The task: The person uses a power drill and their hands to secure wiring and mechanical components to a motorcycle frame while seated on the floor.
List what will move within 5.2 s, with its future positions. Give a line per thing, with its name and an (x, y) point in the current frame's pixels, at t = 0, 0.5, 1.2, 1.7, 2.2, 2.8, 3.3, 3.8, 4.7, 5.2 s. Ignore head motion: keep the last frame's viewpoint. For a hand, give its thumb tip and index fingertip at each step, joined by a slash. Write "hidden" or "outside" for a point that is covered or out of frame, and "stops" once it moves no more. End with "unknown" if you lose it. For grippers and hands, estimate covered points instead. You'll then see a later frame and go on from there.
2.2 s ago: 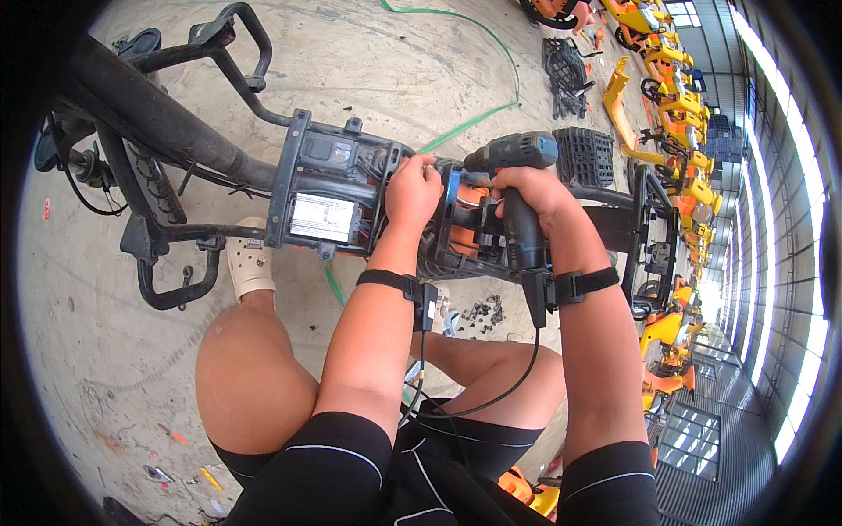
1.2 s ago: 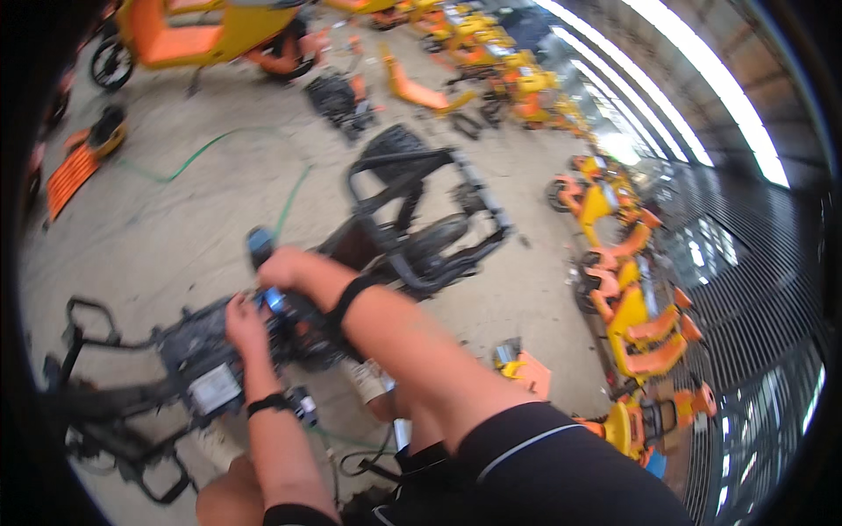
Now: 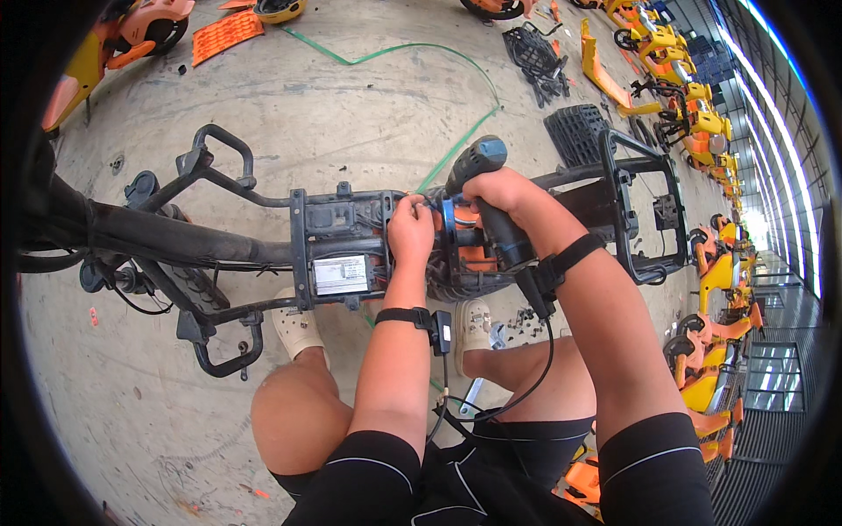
blue and black cordless drill: (482, 171) (467, 187) (458, 184) (531, 307) (557, 309) (586, 326) (573, 330) (566, 337) (573, 321) (609, 323)
small dark screw: hidden hidden hidden hidden (444, 224) (453, 268) (450, 267) (449, 276) (457, 262) (520, 243)
left hand: (418, 206)/(417, 202) (420, 206)/(419, 202) (420, 201)/(419, 196) (406, 194)/(406, 180) (441, 200)/(450, 203) (433, 258)/(466, 268) (424, 252)/(458, 248) (424, 260)/(459, 255) (450, 257)/(457, 232) (519, 229)/(512, 231)
right hand: (468, 197)/(468, 202) (469, 213)/(472, 216) (474, 213)/(483, 211) (510, 328)/(510, 305) (536, 334)/(570, 281) (566, 358)/(561, 325) (552, 372)/(543, 331) (544, 378)/(533, 338) (577, 358)/(525, 315) (602, 363)/(572, 303)

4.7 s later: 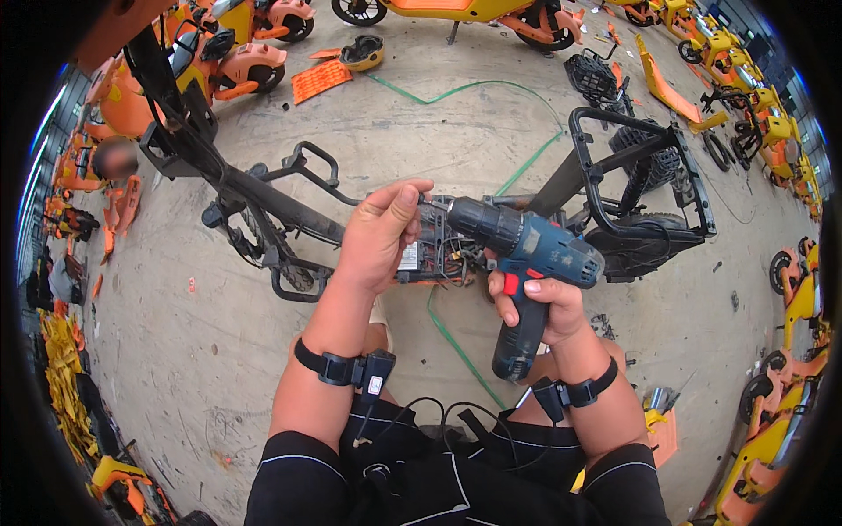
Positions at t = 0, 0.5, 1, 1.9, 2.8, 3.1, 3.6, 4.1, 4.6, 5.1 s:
blue and black cordless drill: (533, 256) (567, 257) (605, 271) (577, 258) (551, 255) (541, 252) (516, 250) (419, 160) (353, 100) (334, 100)
small dark screw: (422, 199) (462, 183) (516, 213) (494, 199) (463, 197) (452, 195) (423, 194) (296, 101) (240, 79) (224, 92)
left hand: (408, 189)/(427, 183) (450, 169)/(460, 178) (504, 202)/(512, 203) (481, 187)/(492, 192) (443, 188)/(464, 190) (433, 189)/(455, 183) (406, 190)/(431, 178) (271, 111)/(300, 87) (227, 93)/(246, 67) (214, 106)/(231, 81)
right hand: (533, 289)/(493, 253) (557, 292)/(533, 242) (600, 306)/(577, 253) (577, 292)/(556, 248) (554, 289)/(524, 249) (544, 284)/(514, 247) (514, 283)/(488, 253) (413, 212)/(385, 173) (352, 138)/(328, 114) (334, 135)/(312, 114)

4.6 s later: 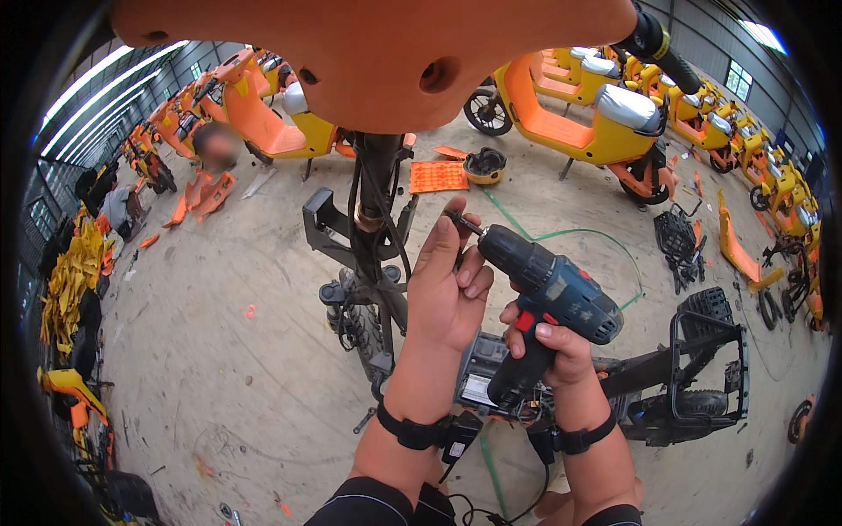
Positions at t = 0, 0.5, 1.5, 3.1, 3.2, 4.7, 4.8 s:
blue and black cordless drill: (550, 292) (532, 282) (533, 279) (540, 276) (540, 276) (525, 303) (528, 300)
small dark screw: (451, 214) (425, 213) stops
left hand: (436, 224)/(457, 202) (414, 225)/(434, 204) (413, 224)/(434, 202) (429, 228)/(446, 208) (429, 227)/(446, 208) (460, 232)/(498, 214) (463, 230)/(500, 215)
right hand: (545, 331)/(519, 288) (529, 320)/(501, 278) (528, 318)/(506, 269) (534, 312)/(510, 269) (534, 312)/(510, 269) (540, 296)/(521, 261) (543, 289)/(522, 255)

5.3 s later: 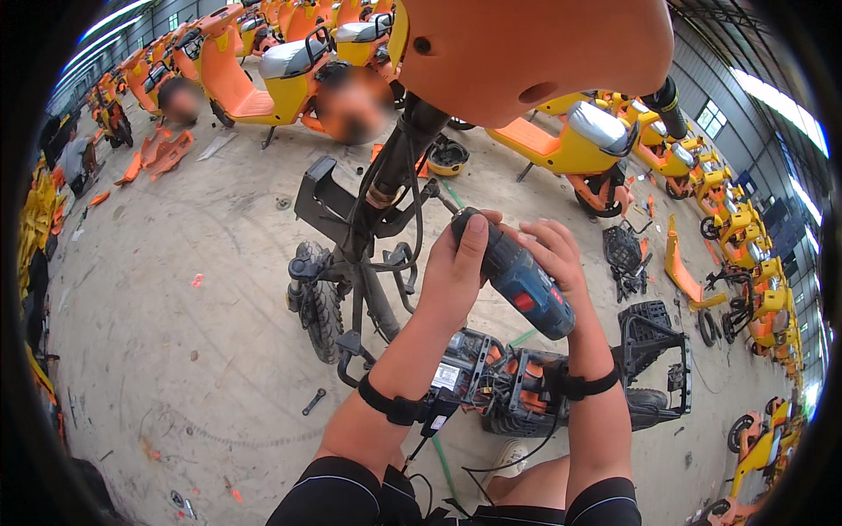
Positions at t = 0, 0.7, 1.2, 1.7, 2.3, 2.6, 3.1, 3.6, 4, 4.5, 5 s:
blue and black cordless drill: (520, 279) (519, 257) (520, 280) (519, 277) (527, 286) (584, 344) (611, 391) (612, 398) (611, 393) (607, 397) (589, 408)
small dark screw: hidden hidden hidden hidden hidden hidden (537, 331) (538, 361) (547, 342) stops
left hand: (473, 212)/(496, 217) (478, 213)/(491, 209) (471, 212)/(492, 216) (482, 221)/(485, 222) (510, 241)/(506, 247) (541, 297)/(532, 311) (536, 322)/(545, 320) (546, 344)/(553, 331) (547, 324)/(554, 333) (539, 326)/(549, 329) (540, 330)/(550, 333)
right hand: (522, 269)/(515, 238) (534, 231)/(516, 204) (510, 286)/(501, 259) (491, 308)/(480, 275) (514, 318)/(488, 291) (568, 372)/(547, 335) (593, 413)/(585, 382) (595, 419)/(589, 390) (593, 413)/(587, 389) (590, 417)/(585, 390) (567, 428)/(570, 401)

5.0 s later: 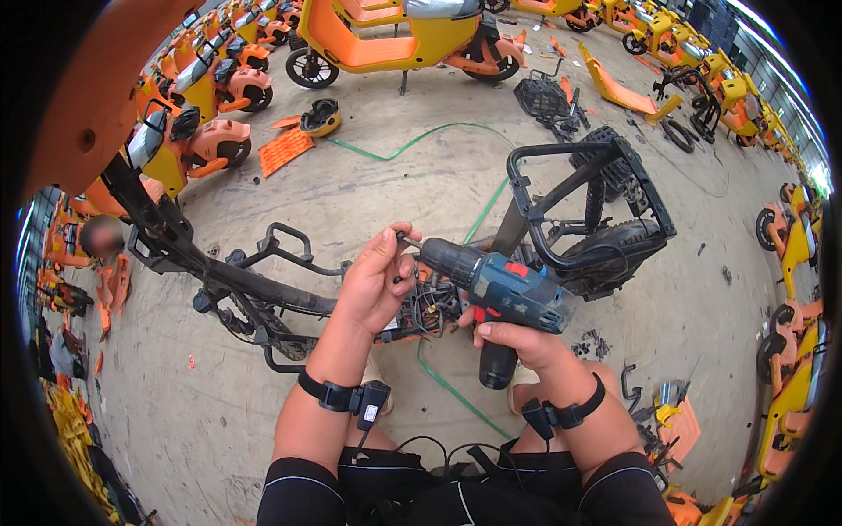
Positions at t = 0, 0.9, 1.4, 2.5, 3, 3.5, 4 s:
blue and black cordless drill: (503, 289) (512, 299) (515, 299) (519, 293) (573, 276) (666, 211) (636, 187)
small dark screw: (401, 237) (419, 244) (423, 243) (423, 243) (461, 231) (556, 220) (548, 208)
left hand: (386, 231)/(407, 227) (400, 232)/(423, 235) (407, 233)/(428, 238) (407, 237)/(427, 234) (445, 228)/(467, 224) (535, 217)/(558, 212) (542, 216)/(552, 202)
right hand: (481, 328)/(473, 292) (500, 328)/(490, 306) (503, 329)/(498, 307) (497, 327)/(488, 294) (554, 317)/(544, 273) (659, 251)/(644, 220) (628, 225)/(625, 203)

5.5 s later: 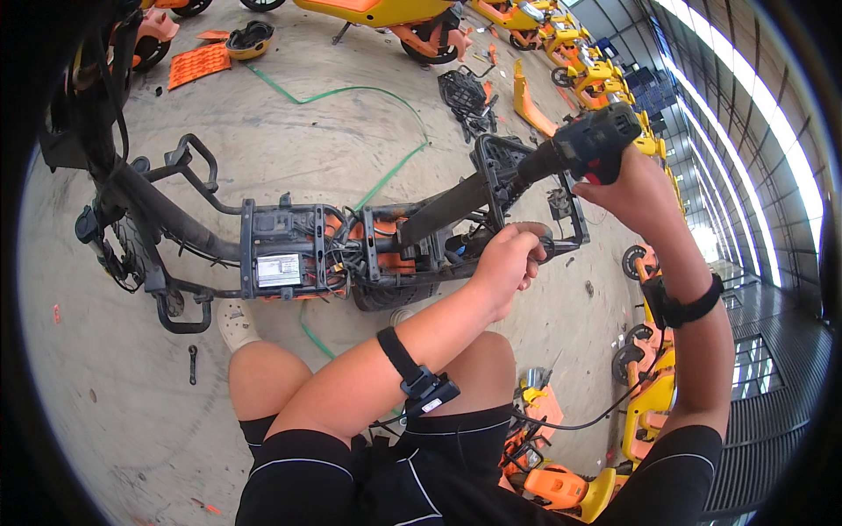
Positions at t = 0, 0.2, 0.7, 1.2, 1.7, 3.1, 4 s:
left hand: (534, 240)/(541, 234) (536, 248)/(544, 243) (537, 243)/(544, 238) (536, 245)/(543, 240) (535, 247)/(542, 242) (533, 252)/(542, 247) (533, 257)/(541, 252)

